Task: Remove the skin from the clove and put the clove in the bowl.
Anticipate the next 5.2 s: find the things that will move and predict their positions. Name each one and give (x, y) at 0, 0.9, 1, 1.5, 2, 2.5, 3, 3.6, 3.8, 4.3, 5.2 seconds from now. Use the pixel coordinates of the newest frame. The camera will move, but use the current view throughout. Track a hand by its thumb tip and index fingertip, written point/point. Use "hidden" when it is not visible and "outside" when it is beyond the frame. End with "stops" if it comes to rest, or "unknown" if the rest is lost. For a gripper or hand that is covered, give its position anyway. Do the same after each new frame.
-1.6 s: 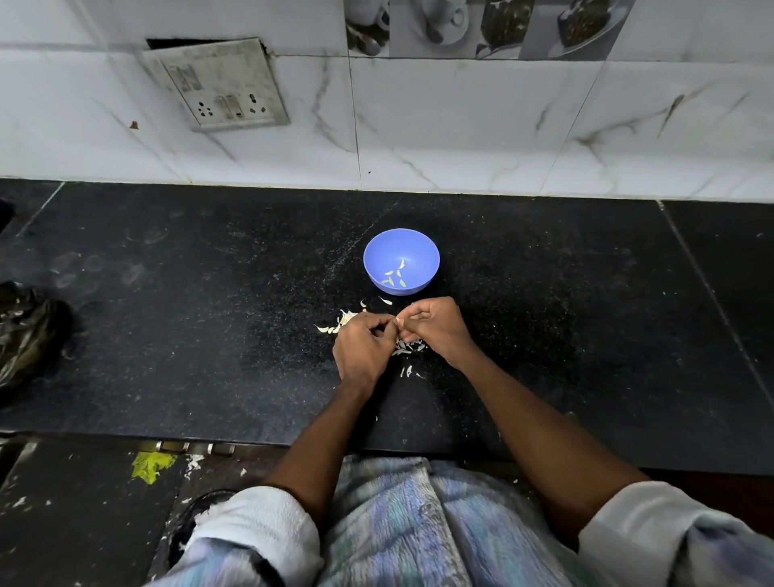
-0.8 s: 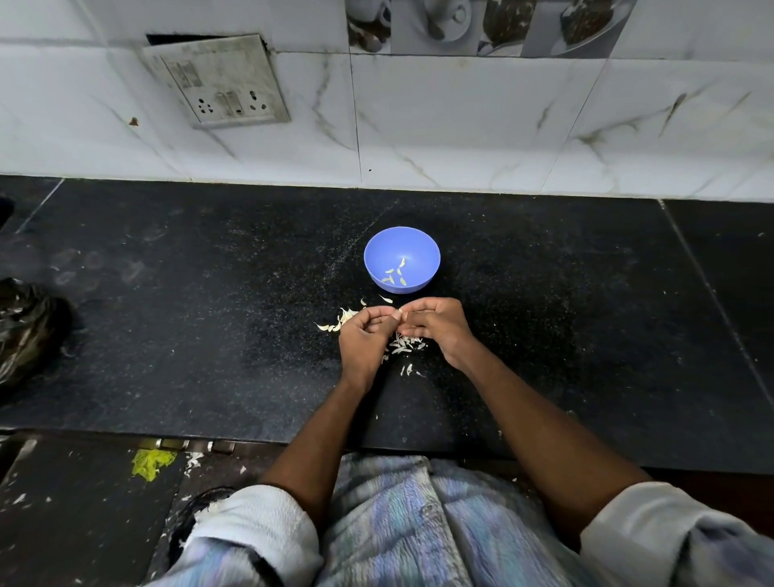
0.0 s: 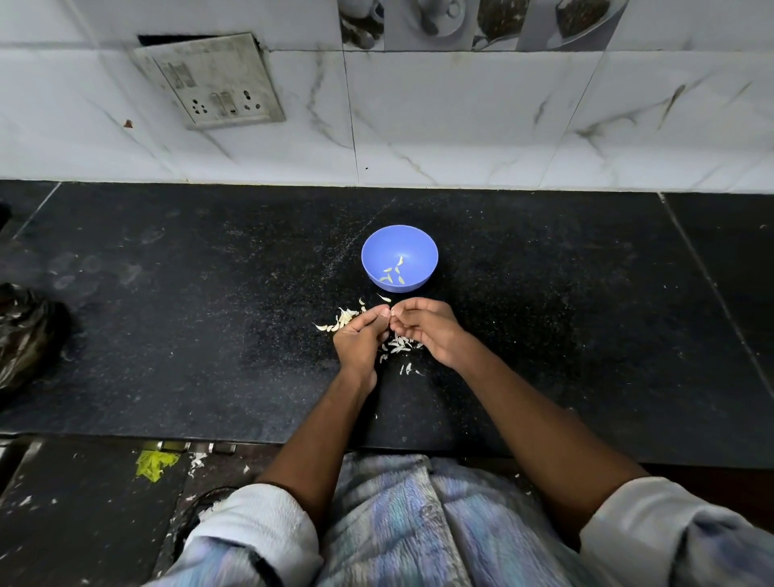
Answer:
small garlic clove: (391, 312) (391, 307) (391, 309) (394, 310) (403, 308) (404, 304) (403, 313) (399, 312) (393, 312) (392, 316) (383, 265)
left hand: (388, 318)/(387, 311) (384, 314)/(389, 311) (385, 315)/(392, 314) (388, 316)/(397, 314) (397, 317)/(405, 316) (408, 314)/(399, 305) (398, 317)/(401, 312) (393, 314)/(394, 309) (386, 313)/(394, 318) (381, 310)/(387, 330) (354, 321)/(359, 315)
right hand: (396, 315)/(393, 312) (397, 313)/(393, 308) (394, 316)/(391, 312) (396, 312)/(393, 313) (402, 303)/(397, 307) (405, 305)/(402, 310) (402, 315)/(402, 317) (398, 313)/(397, 317) (399, 311)/(398, 324) (396, 320)/(396, 324) (373, 297)/(379, 306)

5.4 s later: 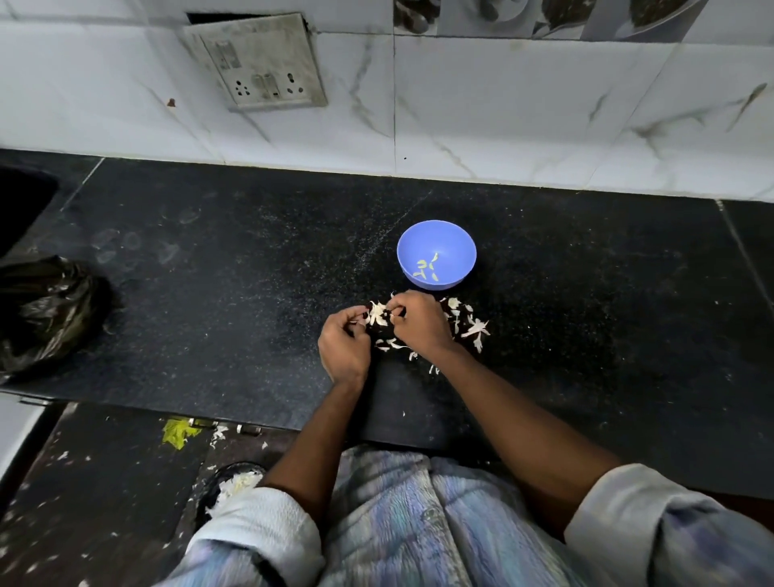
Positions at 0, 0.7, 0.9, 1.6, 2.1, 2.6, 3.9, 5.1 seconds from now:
small garlic clove: hidden (379, 307) (384, 306) (411, 316) (416, 310) (419, 306) (434, 308) (429, 313)
left hand: (356, 329)/(363, 310) (366, 318)/(371, 304) (384, 313)/(384, 301) (409, 317)/(404, 313) (387, 309)/(393, 296) (411, 310)/(412, 302) (432, 311)/(433, 308) (422, 313)/(424, 312)
right hand: (401, 319)/(387, 313) (388, 305)/(384, 309) (390, 306)/(384, 313) (416, 319)/(412, 317) (421, 318)/(418, 312) (424, 311)/(423, 302) (436, 313)/(433, 307) (430, 314)/(424, 312)

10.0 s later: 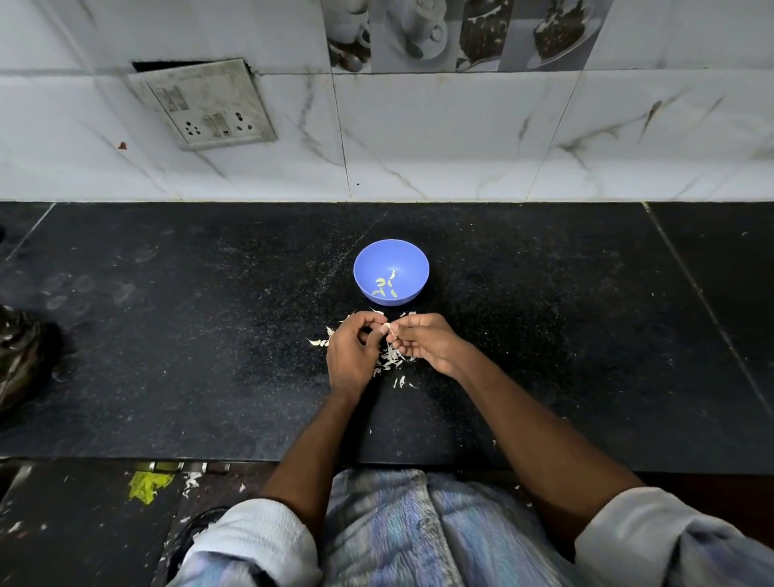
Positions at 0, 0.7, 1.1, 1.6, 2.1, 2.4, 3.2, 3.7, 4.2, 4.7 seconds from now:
right hand: (391, 330)/(387, 332) (389, 330)/(385, 326) (387, 333)/(385, 328) (388, 331)/(383, 322) (392, 320)/(387, 314) (392, 329)/(390, 318) (390, 337)/(394, 327) (391, 337)/(393, 323) stops

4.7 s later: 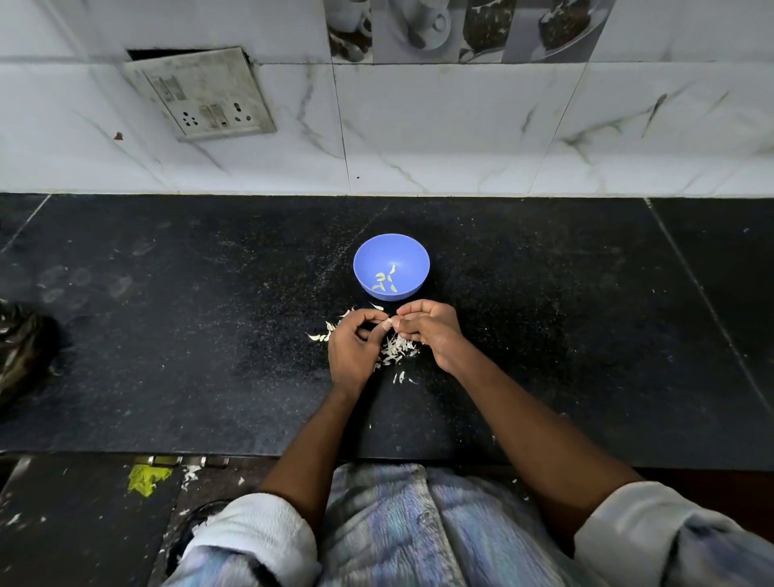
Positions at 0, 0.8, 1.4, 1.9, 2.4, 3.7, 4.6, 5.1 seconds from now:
right hand: (392, 326)/(397, 316) (396, 325)/(399, 316) (393, 330)/(390, 338) (394, 330)/(392, 332) (397, 328)/(392, 329) (395, 328)/(394, 324) (417, 321)/(404, 315) (406, 328)/(401, 311)

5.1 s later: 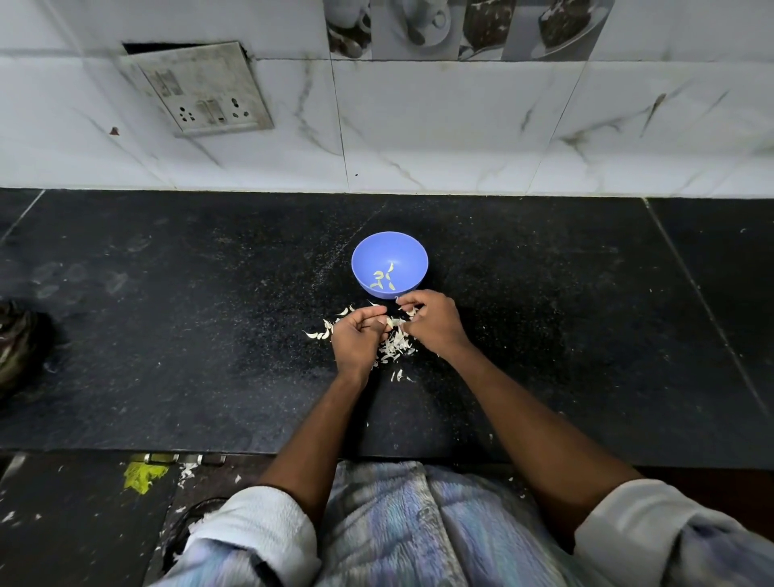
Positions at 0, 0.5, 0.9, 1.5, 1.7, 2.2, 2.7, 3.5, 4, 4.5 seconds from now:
small garlic clove: (388, 321) (388, 319) (392, 324) (390, 319) (389, 321) (391, 320) (395, 316) (389, 321) (388, 278) (383, 275)
left hand: (380, 323)/(384, 313) (379, 319)/(378, 311) (381, 326)/(378, 310) (380, 321)/(377, 309) (381, 324)/(376, 307) (385, 322)/(379, 308) (394, 322)/(384, 309) (381, 316)/(388, 320) (381, 287)/(383, 273) (316, 340)/(334, 310)
right hand: (404, 327)/(399, 309) (390, 325)/(392, 321) (403, 319)/(398, 319) (406, 310)/(402, 313) (390, 322)/(392, 321) (403, 323)/(397, 321) (403, 316)/(399, 313) (398, 316)/(401, 317) (408, 306)/(400, 305) (364, 323)/(354, 320)

